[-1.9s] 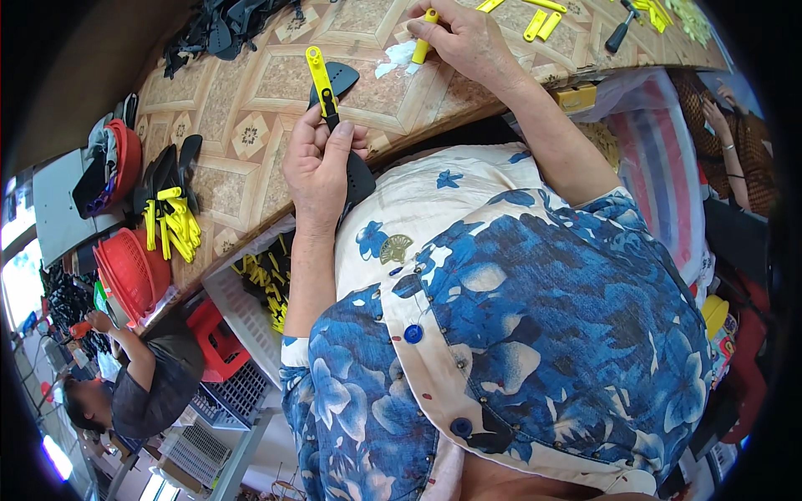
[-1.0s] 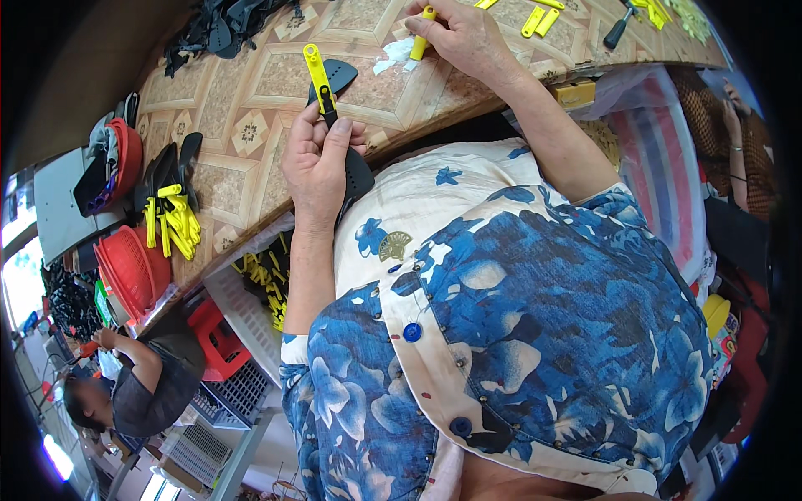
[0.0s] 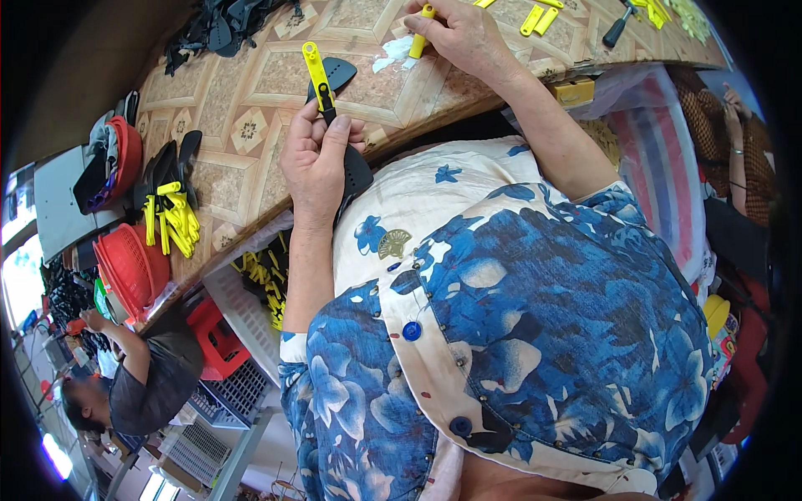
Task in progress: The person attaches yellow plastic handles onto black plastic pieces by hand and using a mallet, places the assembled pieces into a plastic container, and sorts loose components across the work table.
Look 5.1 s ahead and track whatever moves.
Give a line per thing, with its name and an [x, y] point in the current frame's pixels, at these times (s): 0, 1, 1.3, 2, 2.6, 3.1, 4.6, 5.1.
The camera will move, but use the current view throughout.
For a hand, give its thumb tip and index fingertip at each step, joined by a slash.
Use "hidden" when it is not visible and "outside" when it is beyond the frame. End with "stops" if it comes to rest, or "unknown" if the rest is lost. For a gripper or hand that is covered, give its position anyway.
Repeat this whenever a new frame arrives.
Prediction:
black spatula with yellow handle base: [331, 124] [333, 123] [332, 126] [339, 142] [336, 131] hidden [239, 37] [222, 22]
yellow plastic handle half: [421, 31] [323, 71] [320, 80] [323, 82] [354, 114] hidden [315, 66] [290, 41]
left hand: [341, 118]/[334, 98] [341, 116]/[335, 100] [341, 116]/[335, 101] [334, 105]/[345, 113] [350, 126]/[351, 125] [343, 148]/[339, 142] [273, 43]/[286, 63] [250, 17]/[271, 26]
right hand: [413, 17]/[418, 9] [306, 60]/[308, 57] [307, 75]/[300, 59] [321, 89]/[310, 78] [364, 112]/[364, 100] [354, 135]/[352, 121] [273, 45]/[291, 75] [261, 21]/[276, 48]

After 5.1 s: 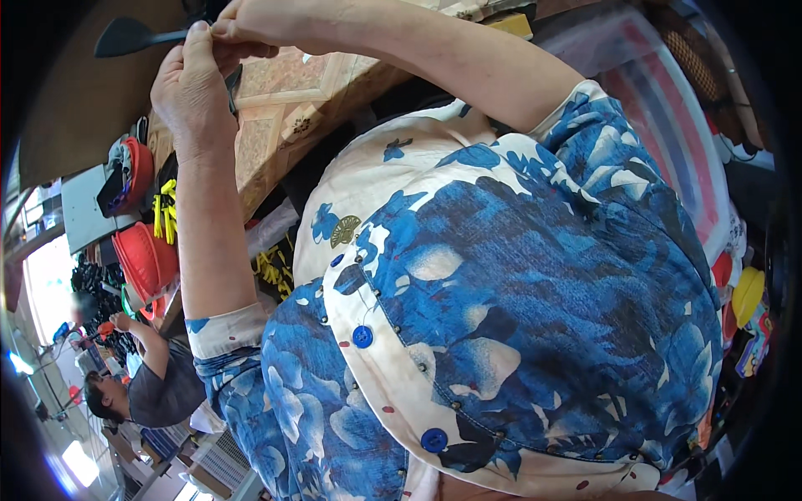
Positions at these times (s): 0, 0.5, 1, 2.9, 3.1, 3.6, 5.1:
black spatula with yellow handle base: [175, 36] [182, 33] [196, 83] [188, 149] [186, 160] [159, 161] [153, 176]
yellow plastic handle half: [243, 40] [224, 27] hidden [222, 139] [215, 160] [189, 174] hidden
left hand: [201, 26]/[223, 31] [202, 27]/[223, 31] [220, 70]/[240, 77] [201, 146]/[211, 127] [192, 166]/[198, 152] [168, 171]/[178, 159] [196, 147]/[185, 126]
right hand: [211, 28]/[229, 50] [221, 21]/[233, 44] [232, 76]/[244, 91] [266, 99]/[262, 105] [283, 71]/[277, 81] [291, 94]/[285, 101] [303, 112]/[293, 111]

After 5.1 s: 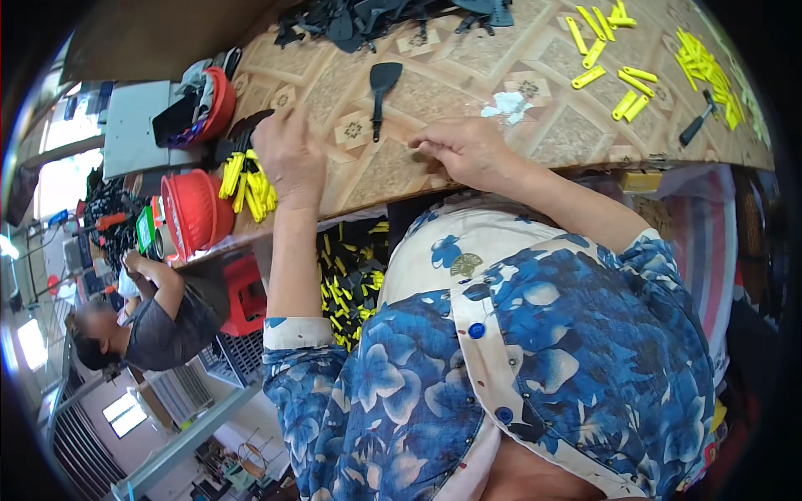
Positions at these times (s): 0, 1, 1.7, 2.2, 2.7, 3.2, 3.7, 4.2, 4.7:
black slotted spatula head: [381, 91] [433, 138] [421, 140] [440, 141] [445, 135] [424, 134] [429, 157] [435, 172] [439, 186]
yellow plastic handle half: hidden hidden hidden hidden [464, 91] [454, 80] [451, 139] [452, 161] [456, 171]
left hand: [306, 129]/[306, 105] [425, 147]/[438, 126] [421, 152]/[429, 130] [432, 148]/[437, 125] [433, 141]/[434, 126] [434, 139]/[429, 130] [441, 156]/[442, 155] [445, 171]/[446, 169] [447, 180]/[448, 182]
right hand: [425, 147]/[416, 141] [618, 28]/[612, 14] [595, 20]/[587, 14] [583, 7]/[584, 7] [462, 92]/[450, 88] [461, 80]/[455, 71] [455, 135]/[446, 130] [460, 155]/[454, 153] [473, 172]/[469, 168]

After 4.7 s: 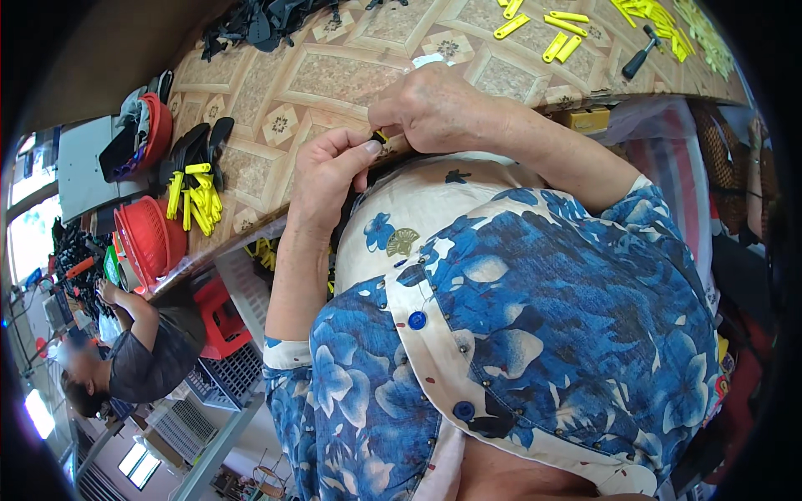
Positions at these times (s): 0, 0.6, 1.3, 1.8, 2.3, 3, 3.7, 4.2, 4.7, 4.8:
black slotted spatula head: [367, 153] [368, 151] [379, 162] [354, 133] [363, 145] [376, 158] [371, 170] [330, 172] [295, 176] [296, 169]
yellow plastic handle half: [382, 134] [392, 134] [393, 142] [398, 90] [359, 62] [363, 69] hidden hidden hidden hidden
yellow plastic handle half: [510, 26] [510, 26] [510, 26] [510, 26] [490, 18] [366, 52] [355, 73] [360, 112] [363, 96] [363, 93]
left hand: [374, 145]/[377, 147] [390, 148]/[389, 151] [394, 157]/[390, 157] [360, 130]/[359, 105] [366, 119]/[353, 93] [375, 112]/[367, 94] [369, 97]/[369, 100] [362, 124]/[357, 114] [365, 134]/[359, 133] [356, 134]/[365, 125]
right hand: [400, 131]/[396, 128] [401, 125]/[402, 122] [403, 143]/[400, 132] [426, 61]/[412, 57] [494, 20]/[492, 13] [362, 33]/[343, 37] [358, 61]/[345, 51] [376, 107]/[373, 96] [371, 133]/[370, 120] [377, 132]/[374, 119]

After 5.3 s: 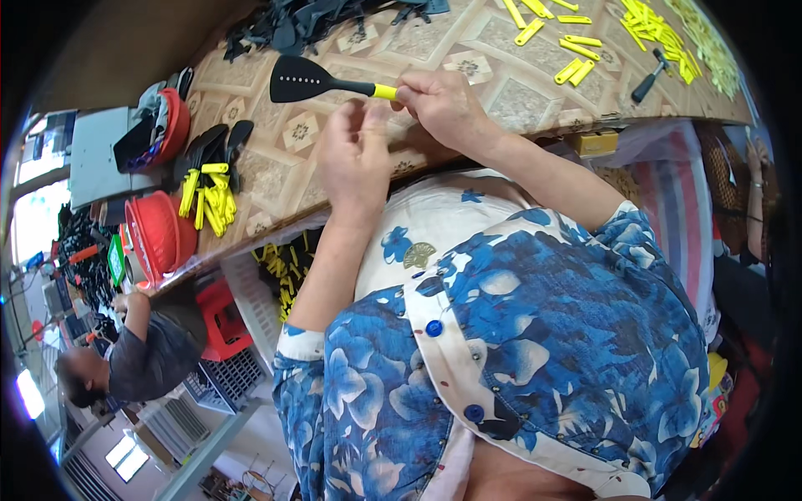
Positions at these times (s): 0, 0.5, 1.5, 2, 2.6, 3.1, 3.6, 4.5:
black slotted spatula head: [316, 81] [292, 96] hidden hidden hidden hidden hidden hidden
black perforated spatula head: hidden hidden hidden [333, 63] [373, 83] [388, 135] [388, 150] [404, 143]
yellow plastic handle half: [529, 31] [529, 31] [529, 31] [529, 31] [505, 34] [483, 38] [414, 107] [422, 120]
left hand: [380, 110]/[373, 111] [354, 112]/[359, 133] [296, 58]/[298, 37] [327, 73]/[336, 49] [380, 85]/[379, 83] [394, 111]/[398, 116] [407, 121]/[410, 125] [413, 132]/[416, 134]
right hand: [399, 96]/[402, 100] [367, 121]/[366, 125] [442, 103]/[430, 89] [430, 109]/[431, 102] [521, 29]/[533, 28] [479, 53]/[475, 35] [416, 105]/[412, 102] [422, 120]/[422, 117]

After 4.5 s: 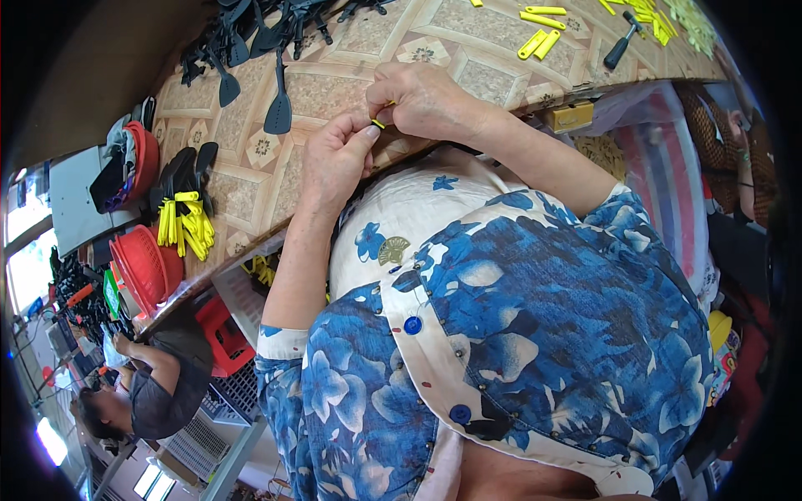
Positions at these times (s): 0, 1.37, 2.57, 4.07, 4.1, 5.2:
black perforated spatula head: [368, 140] [335, 131] [359, 163] [365, 176] [365, 177] [282, 192]
yellow plastic handle half: [382, 115] [372, 91] hidden hidden hidden hidden
yellow plastic handle half: [476, 3] [476, 3] [336, 81] [337, 89] [338, 89] hidden
left hand: [376, 128]/[379, 130] [342, 136]/[339, 107] [351, 121]/[349, 108] [350, 111]/[354, 114] [352, 111]/[356, 114] [332, 141]/[334, 142]
right hand: [384, 115]/[384, 111] [419, 24]/[417, 12] [338, 81]/[325, 54] [336, 93]/[322, 81] [337, 93]/[323, 82] [358, 132]/[353, 125]

